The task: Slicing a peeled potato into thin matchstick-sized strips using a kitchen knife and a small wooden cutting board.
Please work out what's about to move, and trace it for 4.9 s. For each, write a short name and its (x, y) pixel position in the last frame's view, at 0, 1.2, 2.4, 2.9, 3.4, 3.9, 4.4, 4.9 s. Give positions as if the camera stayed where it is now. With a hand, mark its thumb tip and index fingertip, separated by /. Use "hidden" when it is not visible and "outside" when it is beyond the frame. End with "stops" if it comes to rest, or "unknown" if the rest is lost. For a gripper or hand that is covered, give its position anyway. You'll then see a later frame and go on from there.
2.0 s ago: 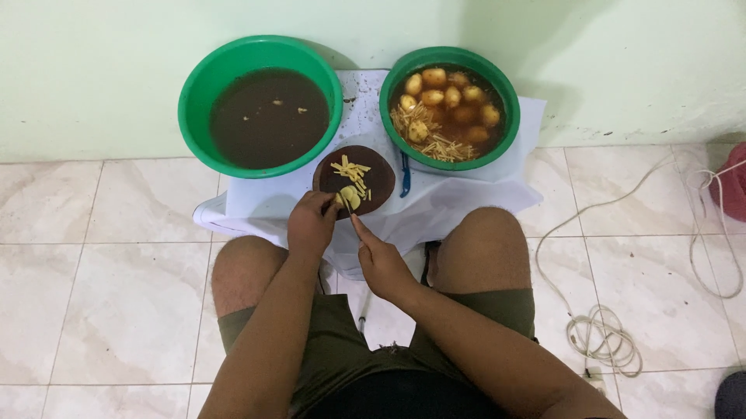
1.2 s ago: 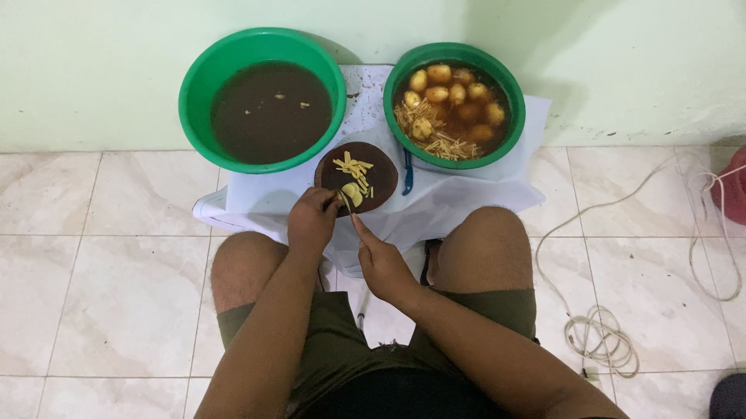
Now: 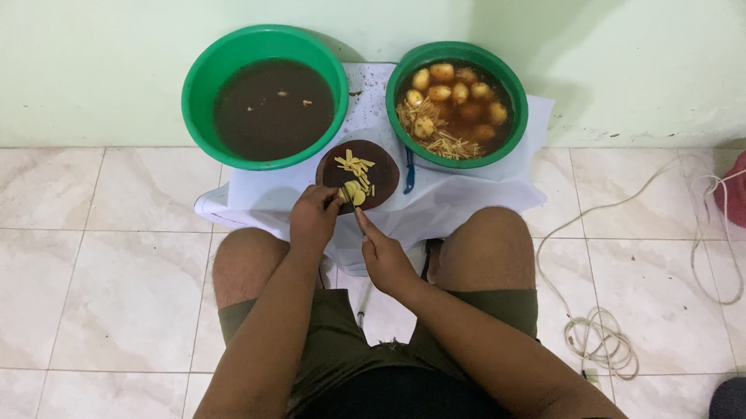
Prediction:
kitchen knife with black handle: (353, 203) (357, 217) (353, 207) (349, 209) (347, 209) (347, 205) (354, 206) (348, 208)

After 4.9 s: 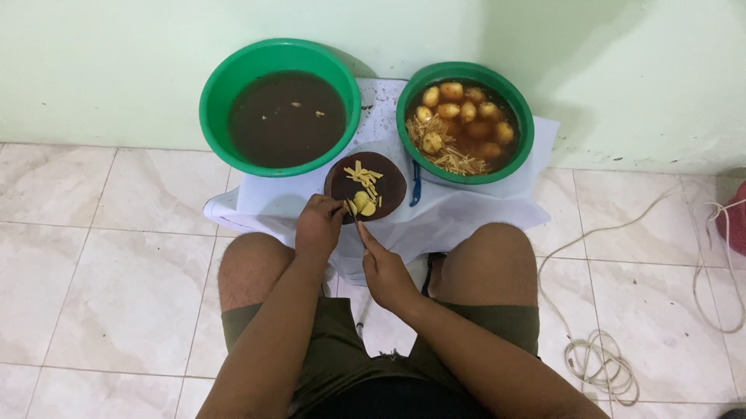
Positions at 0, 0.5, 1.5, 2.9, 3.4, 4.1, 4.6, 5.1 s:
kitchen knife with black handle: (356, 218) (353, 220) (352, 216) (360, 228) (356, 226) (373, 204) (396, 193) (405, 188)
peeled potato chunk: (347, 206) (348, 208) (344, 204) (346, 205) (345, 206) (344, 196) (343, 179) (346, 177)
left hand: (341, 207)/(341, 204) (341, 208)/(341, 206) (341, 209)/(339, 207) (342, 208)/(341, 203) (341, 208)/(339, 202) (342, 191)/(340, 183) (340, 192)/(340, 177) (368, 252)/(348, 242)
right hand: (370, 252)/(361, 223) (368, 256)/(359, 227) (365, 250)/(358, 219) (381, 257)/(368, 230) (374, 260)/(364, 232) (378, 219)/(372, 194) (418, 218)/(411, 200) (419, 211)/(412, 190)

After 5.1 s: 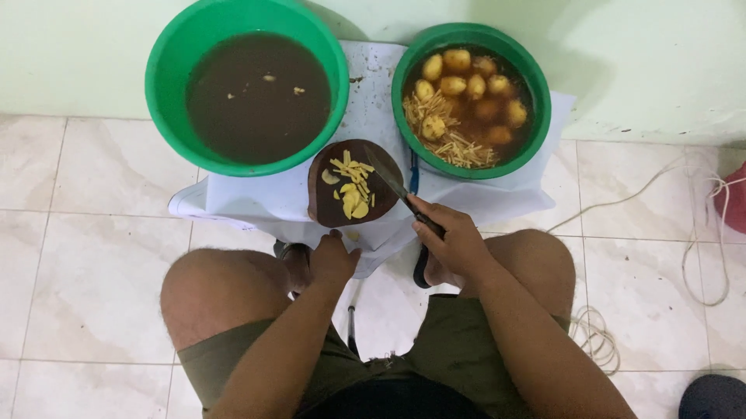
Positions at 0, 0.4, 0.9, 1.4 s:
kitchen knife with black handle: (401, 192) (415, 190) (377, 233) (384, 218)
small thin potato slice: (352, 235) (362, 236) (352, 236) (332, 236)
pile of round potato slices: (354, 203) (354, 203) (354, 203) (370, 190)
left hand: (358, 248)/(336, 234) (360, 239)/(345, 238) (344, 237)/(341, 246) (332, 231)/(328, 227)
right hand: (417, 220)/(409, 194) (430, 217)/(423, 192) (401, 244)/(382, 230) (401, 229)/(384, 218)

